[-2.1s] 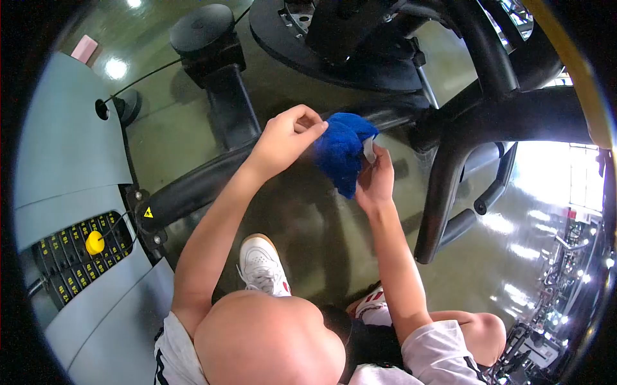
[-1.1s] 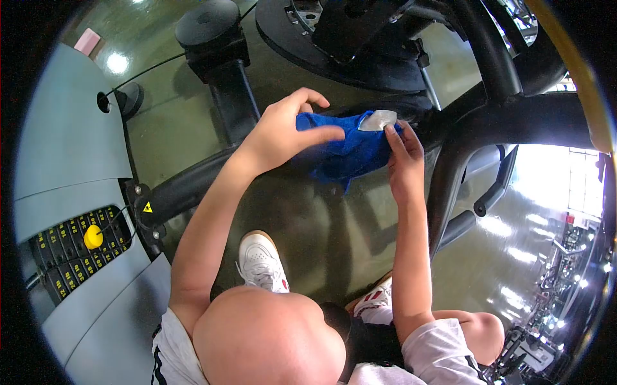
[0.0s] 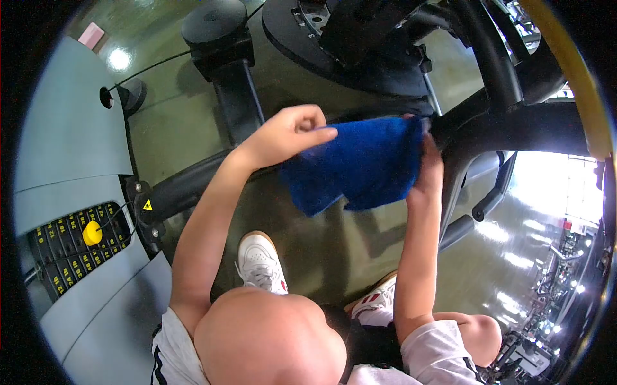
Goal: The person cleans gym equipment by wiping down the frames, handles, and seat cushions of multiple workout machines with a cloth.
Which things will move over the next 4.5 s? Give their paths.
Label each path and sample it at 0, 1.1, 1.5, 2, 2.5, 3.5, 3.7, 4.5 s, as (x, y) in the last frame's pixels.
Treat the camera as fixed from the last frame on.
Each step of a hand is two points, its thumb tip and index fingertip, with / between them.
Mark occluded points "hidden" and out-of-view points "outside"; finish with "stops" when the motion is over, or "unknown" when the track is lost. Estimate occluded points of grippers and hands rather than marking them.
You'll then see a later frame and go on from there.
blue microfiber cloth: (355, 164) (357, 127) (396, 124) (411, 120) (393, 119) (398, 119) (390, 118) (299, 134)
left hand: (330, 143)/(322, 137) (308, 122)/(308, 117) (310, 126)/(310, 118) (308, 131)/(308, 120) (306, 128)/(307, 121) (278, 109)/(285, 107) (269, 102)/(277, 101) (258, 102)/(266, 102)
right hand: (420, 128)/(407, 118) (365, 105)/(367, 105) (364, 113)/(376, 102) (393, 101)/(416, 94) (386, 106)/(416, 123) (390, 102)/(419, 106) (388, 106)/(416, 121) (286, 135)/(296, 119)

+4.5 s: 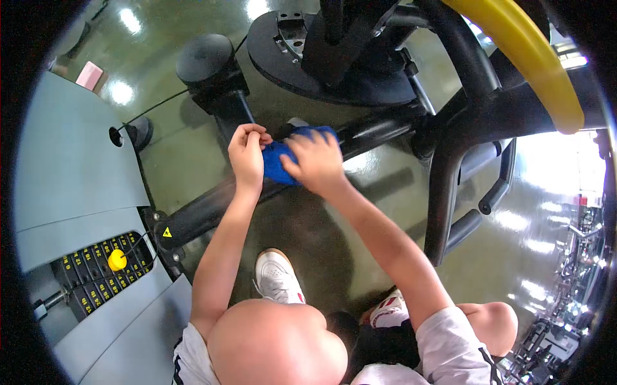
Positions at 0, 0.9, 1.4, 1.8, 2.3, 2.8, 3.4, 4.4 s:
blue microfiber cloth: (297, 155) (353, 222) (450, 248) (480, 282) (519, 241) (540, 255) (521, 100) (421, 159)
left hand: (255, 130)/(263, 129) (327, 130)/(313, 147) (323, 132)/(302, 143) (317, 143)/(301, 142) (387, 225)/(369, 221) (542, 252)/(531, 239) (512, 113)/(522, 109) (424, 144)/(419, 144)
right hand: (286, 158)/(293, 141) (354, 194)/(349, 190) (466, 232)/(456, 226) (497, 263)/(486, 259) (521, 245)/(517, 231) (548, 257)/(548, 231) (521, 233)/(517, 225) (518, 244)/(514, 239)

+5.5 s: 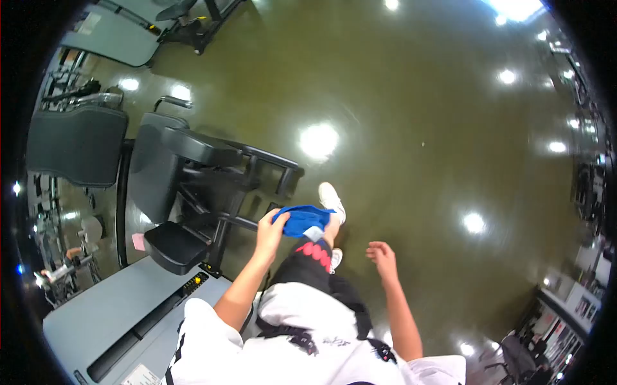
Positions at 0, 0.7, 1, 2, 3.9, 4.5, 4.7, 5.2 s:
blue microfiber cloth: (305, 220) (246, 49) (241, 17) (190, 26) outside outside outside outside
left hand: (287, 212)/(289, 214) (236, 43)/(244, 46) (218, 29)/(225, 33) (212, 27)/(213, 26) outside outside outside outside
right hand: (376, 248)/(370, 244) (256, 41)/(253, 50) (244, 8)/(241, 16) (176, 27)/(175, 31) outside outside outside outside

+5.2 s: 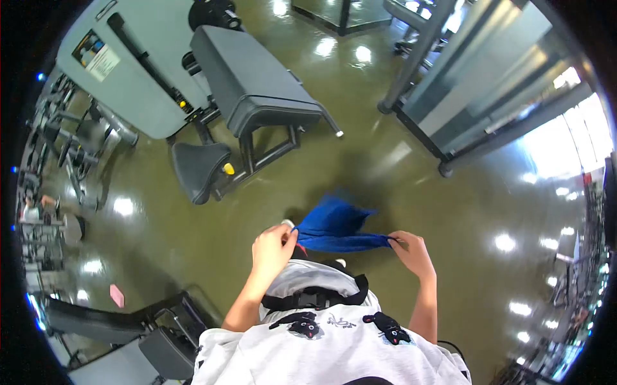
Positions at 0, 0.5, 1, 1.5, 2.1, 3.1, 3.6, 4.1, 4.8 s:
blue microfiber cloth: (335, 227) (290, 137) (279, 114) (258, 126) (255, 118) (256, 106) (241, 81) (230, 71) (230, 71)
left hand: (298, 232)/(291, 235) (229, 155)/(228, 163) (255, 137)/(247, 133) (247, 147)/(242, 142) (228, 112)/(218, 98) (248, 89)/(220, 93) (234, 66)/(210, 68) (199, 88)/(191, 87) (306, 250)/(302, 252)
right hand: (392, 241)/(393, 236) (349, 103)/(339, 100) (292, 63)/(285, 60) (238, 106)/(227, 98) (265, 116)/(258, 90) (282, 82)/(275, 78) (269, 63)/(257, 56) (332, 69)/(331, 67) (410, 157)/(417, 166)

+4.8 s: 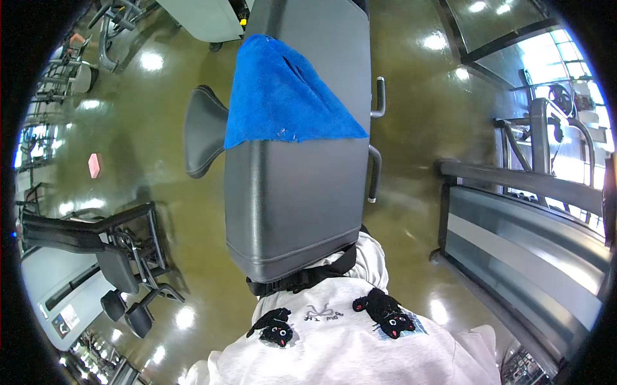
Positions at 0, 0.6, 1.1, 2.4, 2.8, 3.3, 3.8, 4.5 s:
left hand: (259, 318)/(255, 311) (255, 318)/(252, 312) (256, 319)/(254, 313) (230, 276)/(232, 273) (229, 172)/(224, 164) (251, 164)/(244, 149) (213, 186)/(205, 171) (255, 249)/(255, 238)
right hand: (388, 325)/(389, 323) (376, 332)/(379, 331) (375, 326)/(379, 326) (387, 254)/(396, 249) (343, 170)/(348, 158) (299, 139)/(304, 132) (312, 132)/(314, 126) (360, 251)/(363, 248)

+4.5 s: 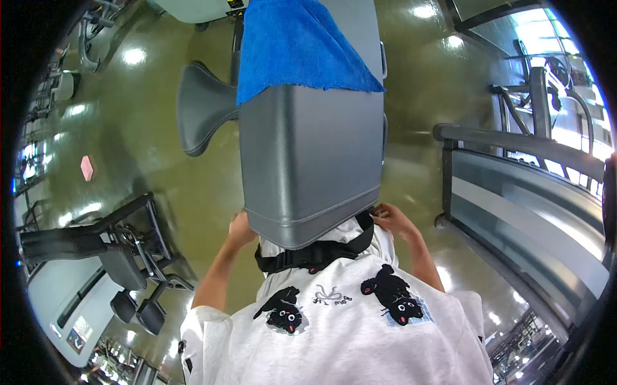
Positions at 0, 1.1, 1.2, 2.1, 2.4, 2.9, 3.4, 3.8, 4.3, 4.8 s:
blue microfiber cloth: (297, 53) (297, 53) (297, 53) (289, 48) (289, 111) (446, 122) (455, 202) (429, 174) (414, 182) (412, 183)
left hand: (261, 224)/(260, 213) (274, 219)/(276, 213) (276, 215)/(279, 209) (262, 88)/(257, 85) (211, 170)/(202, 167) (339, 161)/(335, 158) (350, 119)/(344, 120) (357, 131)/(349, 130) (363, 139)/(357, 137) (409, 221)/(409, 218)
right hand: (371, 217)/(373, 214) (348, 223)/(343, 209) (346, 217)/(342, 204) (313, 30)/outside (332, 73)/(326, 67) (465, 161)/(467, 157) (485, 214)/(485, 215) (444, 216)/(445, 216) (431, 204)/(427, 204) (458, 199)/(452, 197)

